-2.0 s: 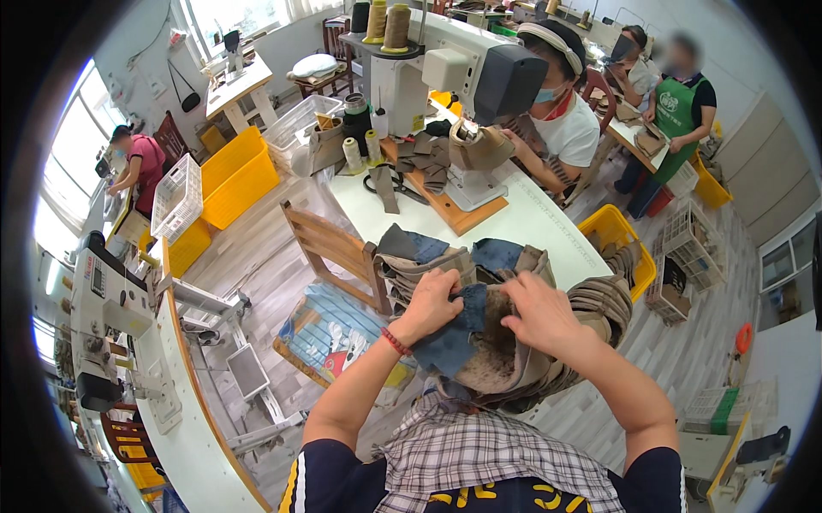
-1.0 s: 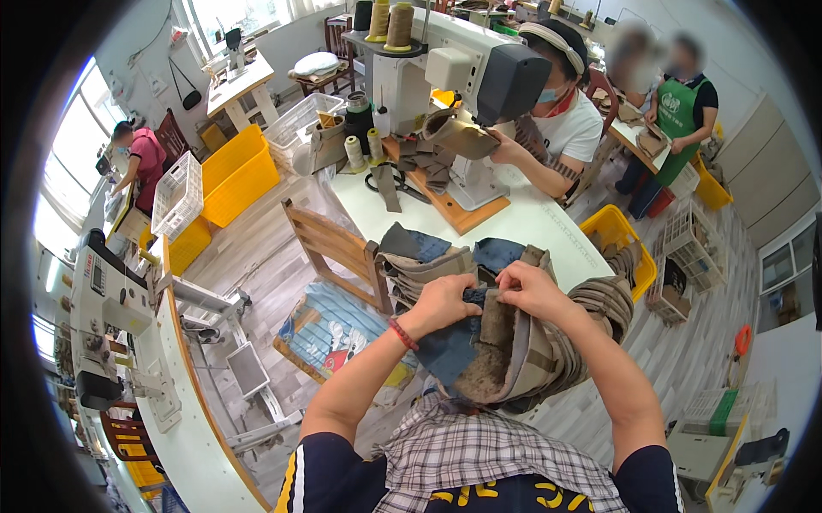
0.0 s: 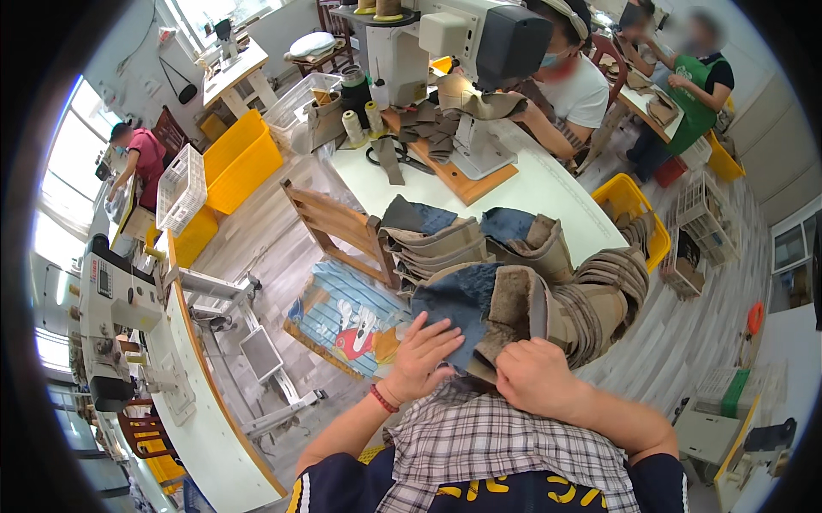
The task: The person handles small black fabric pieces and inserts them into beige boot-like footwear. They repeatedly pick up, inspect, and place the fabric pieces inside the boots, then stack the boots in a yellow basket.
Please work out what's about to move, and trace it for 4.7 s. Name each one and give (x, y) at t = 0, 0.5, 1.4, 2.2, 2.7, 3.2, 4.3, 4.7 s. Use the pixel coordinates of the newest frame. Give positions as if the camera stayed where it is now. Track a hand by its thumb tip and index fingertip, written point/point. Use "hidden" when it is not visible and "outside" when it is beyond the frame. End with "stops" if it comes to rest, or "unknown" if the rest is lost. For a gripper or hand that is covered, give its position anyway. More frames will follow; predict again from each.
beige fur-lined boot upper with blue toe lining: (488, 318) (491, 318) (493, 311) (494, 321) (497, 325) (526, 262) (566, 211) (567, 209)
left hand: (453, 368)/(460, 338) (451, 360)/(475, 341) (467, 369)/(494, 343) (472, 324)/(489, 305) (486, 324)/(503, 292) (425, 292)/(429, 265) (398, 271)/(402, 258) (423, 267)/(425, 250)
right hand: (504, 374)/(509, 371) (520, 364)/(525, 364) (492, 390)/(494, 383) (537, 375)/(534, 373) (537, 368)/(538, 370) (582, 344)/(593, 325) (576, 216)/(576, 192) (461, 247)/(449, 234)

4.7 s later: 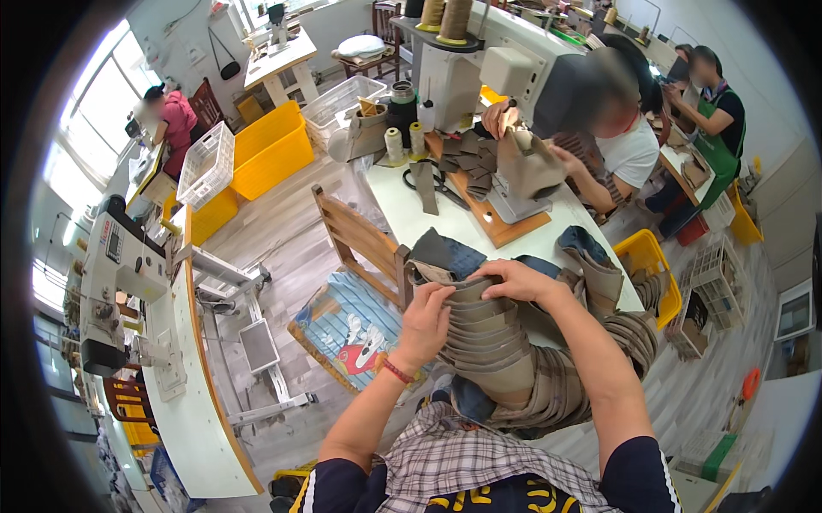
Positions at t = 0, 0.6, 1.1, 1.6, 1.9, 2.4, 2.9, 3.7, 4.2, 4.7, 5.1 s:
beige fur-lined boot upper with blue toe lining: (450, 267) (448, 258) (480, 321) (501, 367) (506, 369) (513, 365) (516, 365) (511, 374) stops
left hand: (446, 309)/(452, 293) (459, 327)/(460, 322) (400, 308)/(424, 302) (448, 361)/(448, 323) (453, 368)/(444, 348) (475, 398)/(486, 372) (482, 405)/(510, 388) (485, 406)/(511, 389) (481, 401)/(512, 381) stops
right hand: (485, 293)/(475, 278) (487, 290)/(487, 282) (567, 356)/(560, 353) (551, 389)/(542, 373) (514, 417)/(519, 403) (526, 393)/(531, 392) (542, 380)/(548, 381) (535, 345)/(532, 342) (538, 339)/(529, 331) (539, 338)/(537, 337) (546, 344)/(539, 340)

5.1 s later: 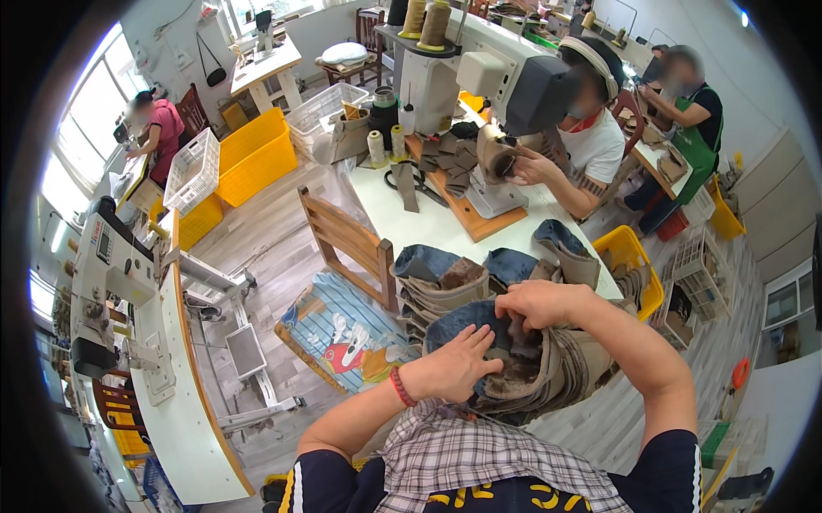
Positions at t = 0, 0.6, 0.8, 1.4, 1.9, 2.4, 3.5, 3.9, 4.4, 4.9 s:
beige fur-lined boot upper with blue toe lining: (491, 351) (493, 352) (496, 354) (540, 375) (614, 443) hidden (711, 312) (685, 290) (686, 265) (699, 226)
left hand: (465, 382)/(495, 364) (464, 386)/(493, 369) (464, 384)/(493, 369) (465, 383)/(495, 364) (459, 385)/(482, 366) (506, 409)/(523, 400) (572, 436)/(578, 429) (573, 433)/(577, 425) (609, 401)/(610, 392) (613, 385)/(613, 378)
right hand: (527, 327)/(519, 324) (492, 309)/(492, 302) (488, 302)/(490, 296) (538, 400)/(523, 359) (550, 394)/(554, 385) (632, 391)/(650, 381) (641, 290)/(649, 279) (617, 277)/(624, 264) (605, 277)/(608, 262) (624, 296)/(623, 284)

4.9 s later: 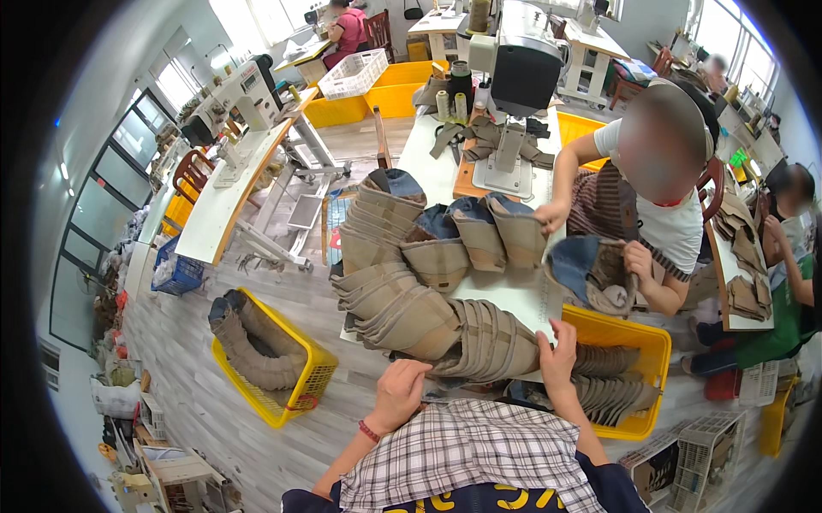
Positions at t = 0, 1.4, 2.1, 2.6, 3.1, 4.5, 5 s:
beige fur-lined boot upper with blue toe lining: (591, 273) (547, 305) (431, 338) (392, 334) (347, 365) (340, 337) (298, 342)
left hand: (421, 374)/(427, 369) (447, 376)/(457, 364) (370, 361)/(387, 344) (339, 379)/(356, 360) (321, 429)/(323, 391) (289, 387)/(305, 358) (264, 399)/(272, 367)
right hand: (542, 335)/(553, 324) (515, 365)/(525, 359) (434, 412)/(429, 383) (421, 407)/(414, 381) (440, 402)/(434, 373) (525, 384)/(536, 331) (459, 247)/(454, 240)

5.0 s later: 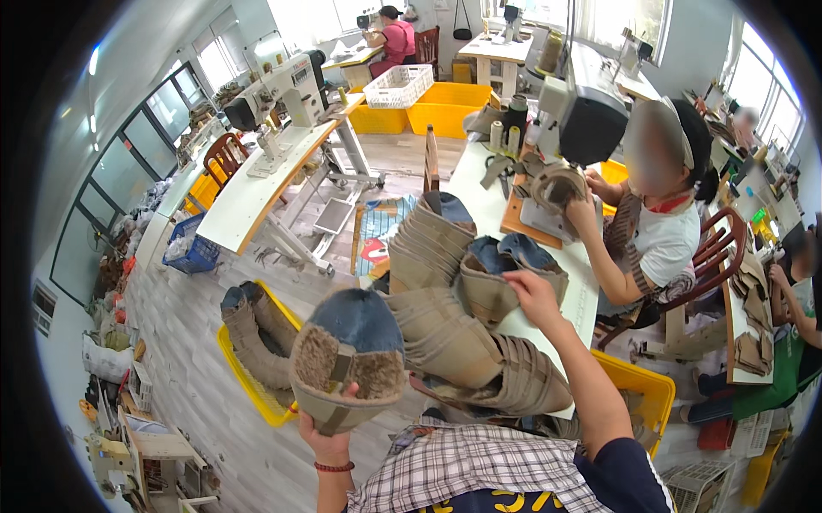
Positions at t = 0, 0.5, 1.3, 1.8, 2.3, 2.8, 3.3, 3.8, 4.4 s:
beige fur-lined boot upper with blue toe lining: (348, 359) (348, 344) (366, 334) (376, 334) (367, 347) (372, 418) stops
beige fur-lined boot upper with blue toe lining: (446, 214) (444, 213) (437, 211) (452, 191) (406, 298) (428, 364) stops
left hand: (297, 410)/(306, 377) (297, 387)/(314, 378) (318, 373)/(341, 356) (331, 376)/(352, 359) (334, 385)/(362, 365) (346, 419)/(365, 403) (348, 418)/(364, 397) (351, 417)/(367, 396) (355, 416)/(372, 397)
right hand: (512, 284)/(508, 276) (451, 226)/(449, 223) (440, 231)/(447, 228) (458, 205)/(464, 206) (407, 343)/(419, 338) (479, 362)/(470, 354) (461, 348)/(457, 348) (426, 359)/(440, 353) (416, 370)/(430, 356)

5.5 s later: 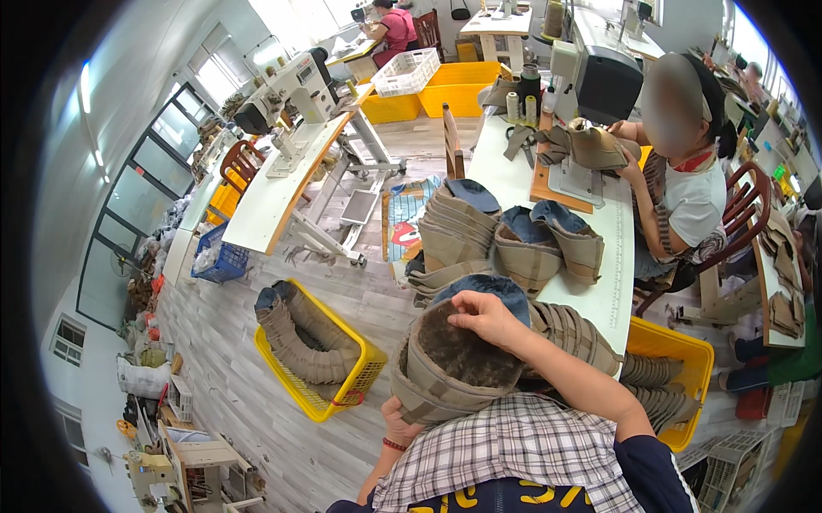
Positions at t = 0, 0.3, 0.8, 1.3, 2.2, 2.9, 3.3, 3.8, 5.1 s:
beige fur-lined boot upper with blue toe lining: (419, 395) (418, 393) (419, 390) (419, 388) (419, 363) (449, 353) (442, 352) (442, 349) (402, 353)
beige fur-lined boot upper with blue toe lining: (469, 342) (467, 341) (470, 340) (471, 336) (515, 322) (631, 287) (625, 291) (619, 289) (624, 272)
left hand: (395, 399)/(414, 378) (394, 396)/(412, 378) (396, 389)/(414, 371) (394, 391)/(413, 372) (395, 402)/(417, 382) (394, 402)/(413, 386) (388, 404)/(405, 385) (383, 397)/(402, 384) (356, 407)/(370, 391)
right hand: (449, 321)/(455, 313) (453, 306)/(465, 298) (468, 298)/(460, 301) (502, 288)/(501, 276) (491, 381)/(503, 367) (628, 303)/(628, 297) (619, 320)/(616, 310) (627, 276)/(621, 275) (470, 211)/(474, 211)

